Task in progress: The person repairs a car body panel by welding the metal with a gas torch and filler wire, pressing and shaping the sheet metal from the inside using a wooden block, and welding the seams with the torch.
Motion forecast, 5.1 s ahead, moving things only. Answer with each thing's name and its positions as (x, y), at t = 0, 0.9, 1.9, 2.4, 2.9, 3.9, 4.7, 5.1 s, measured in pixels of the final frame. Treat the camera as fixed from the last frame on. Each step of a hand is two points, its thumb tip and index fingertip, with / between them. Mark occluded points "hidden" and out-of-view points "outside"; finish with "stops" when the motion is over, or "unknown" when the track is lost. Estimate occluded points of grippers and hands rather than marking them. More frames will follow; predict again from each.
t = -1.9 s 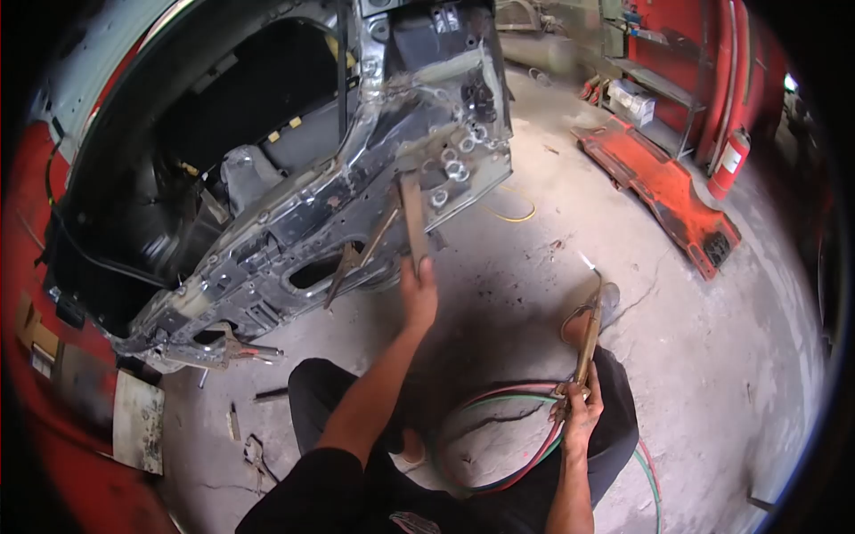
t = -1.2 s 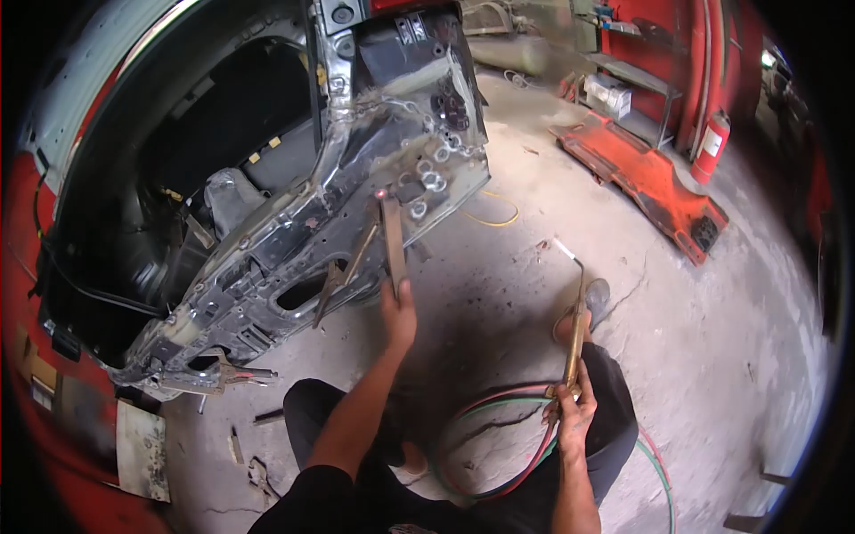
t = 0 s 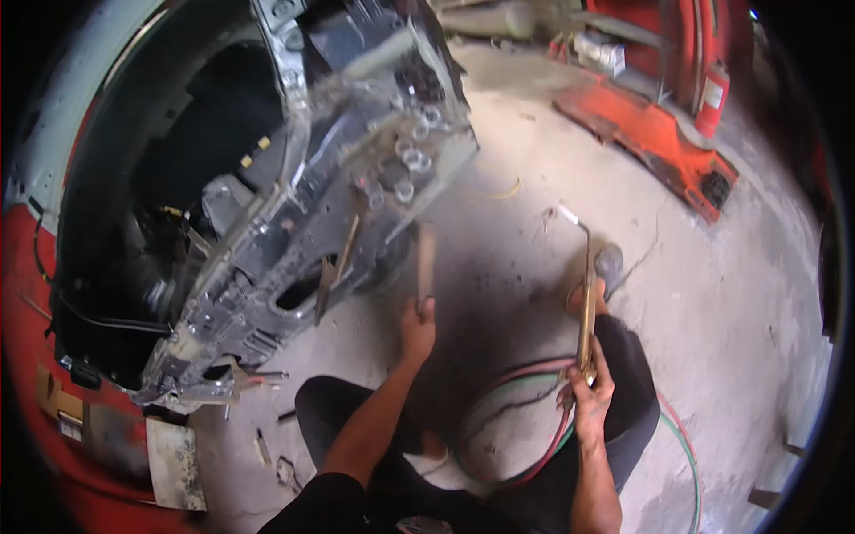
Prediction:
brass gas welding torch with hoses: (586, 324) (547, 316) (416, 293) (412, 291) stops
thin filler wire: hidden (464, 342) (347, 282) (336, 253) stops
left hand: (430, 298)/(422, 294) (451, 360)/(450, 356) (337, 333)/(340, 328) (314, 302)/(319, 293) stops
right hand: (574, 368)/(590, 337) (538, 375)/(556, 336) (425, 370)/(429, 324) (418, 369)/(425, 323) (419, 367)/(426, 320) stops

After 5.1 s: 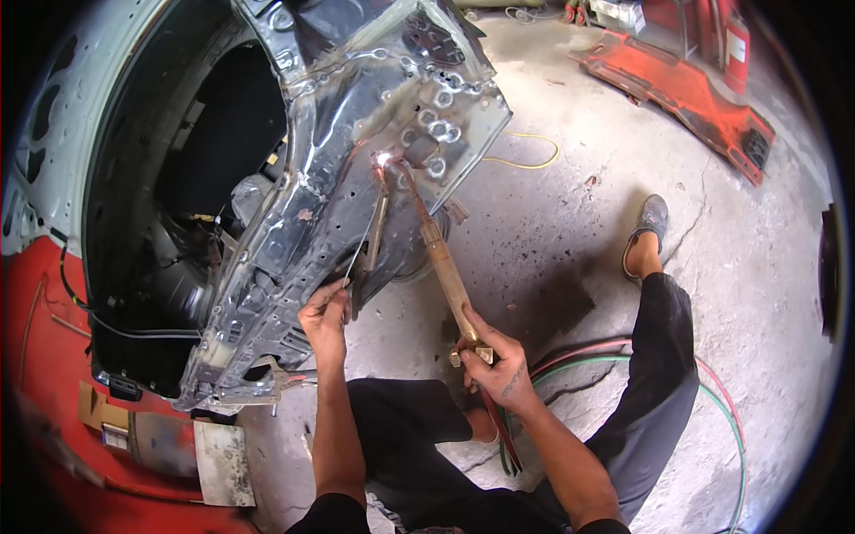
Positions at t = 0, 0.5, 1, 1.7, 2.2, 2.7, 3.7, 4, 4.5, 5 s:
brass gas welding torch with hoses: (445, 271) (445, 272) (445, 271) (445, 271) (445, 270) (446, 270) (606, 367) (641, 358) (672, 274) (670, 264)
thin filler wire: (363, 238) (362, 239) (362, 240) (362, 241) (364, 240) (363, 240) (503, 319) (514, 323) hidden hidden
left hand: (341, 290)/(346, 281) (341, 290)/(346, 280) (342, 291)/(347, 280) (342, 290)/(347, 279) (343, 290)/(347, 280) (343, 290)/(347, 280) (475, 341)/(478, 337) (502, 342)/(502, 334) (551, 351)/(543, 339) (549, 317)/(544, 315)
right hand: (466, 357)/(464, 310) (461, 360)/(462, 310) (460, 358)/(463, 308) (460, 359)/(463, 309) (462, 358)/(464, 309) (462, 359)/(464, 310) (572, 425)/(614, 380) (612, 438)/(661, 373) (668, 313)/(686, 297) (667, 305)/(682, 293)

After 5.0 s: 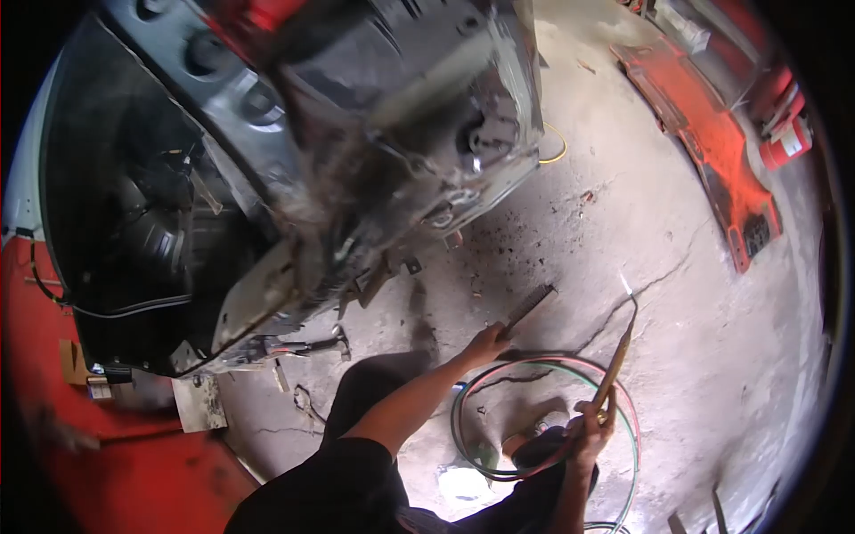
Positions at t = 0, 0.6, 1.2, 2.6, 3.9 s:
brass gas welding torch with hoses: (613, 368) (623, 421) (571, 397) (562, 398) (547, 415)
long wooden block: (524, 314) (397, 410) (233, 211) (304, 170) hidden
left hand: (508, 342)/(504, 335) (352, 463)/(357, 419) (211, 260)/(221, 240) (285, 207)/(306, 176) (262, 203)/(275, 176)
right hand: (592, 406)/(612, 389) (602, 462)/(625, 438) (552, 417)/(592, 408) (534, 419)/(590, 412) (495, 449)/(561, 449)

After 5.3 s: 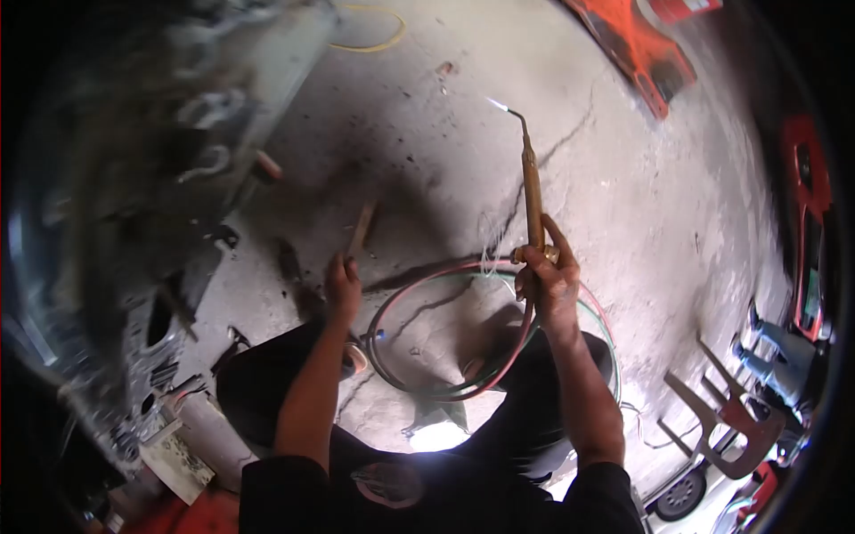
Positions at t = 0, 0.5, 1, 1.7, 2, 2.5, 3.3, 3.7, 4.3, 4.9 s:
brass gas welding torch with hoses: (533, 200) (586, 262) (533, 417) (316, 388) (309, 365) (305, 356) (296, 347) stops
long wooden block: (359, 235) hidden hidden hidden hidden (342, 251) stops
thin filler wire: hidden hidden (389, 326) (190, 383) (224, 357) (218, 312) (198, 333) (180, 343) (163, 341) (160, 347)
left hand: (352, 264)/(342, 251) (486, 268)/(491, 260) (379, 344)/(388, 317) (223, 428)/(213, 410) (244, 419)/(235, 396) (250, 380)/(250, 361) (217, 399)/(212, 390) (190, 398)/(183, 389) (173, 399)/(166, 387) (168, 406)/(160, 393)
right hand: (532, 249)/(543, 218) (578, 330)/(592, 279) (502, 456)/(539, 402) (354, 437)/(345, 399) (353, 423)/(340, 383) (353, 419)/(341, 378) (344, 413)/(329, 370) stops

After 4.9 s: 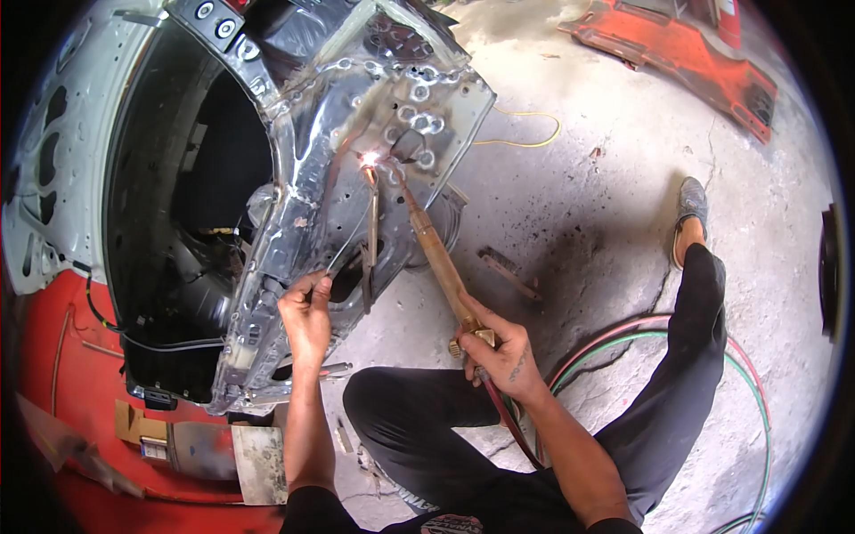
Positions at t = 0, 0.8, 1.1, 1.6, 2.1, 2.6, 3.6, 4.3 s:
left hand: (326, 280)/(325, 275) (336, 283)/(336, 279) (339, 282)/(342, 279) stops

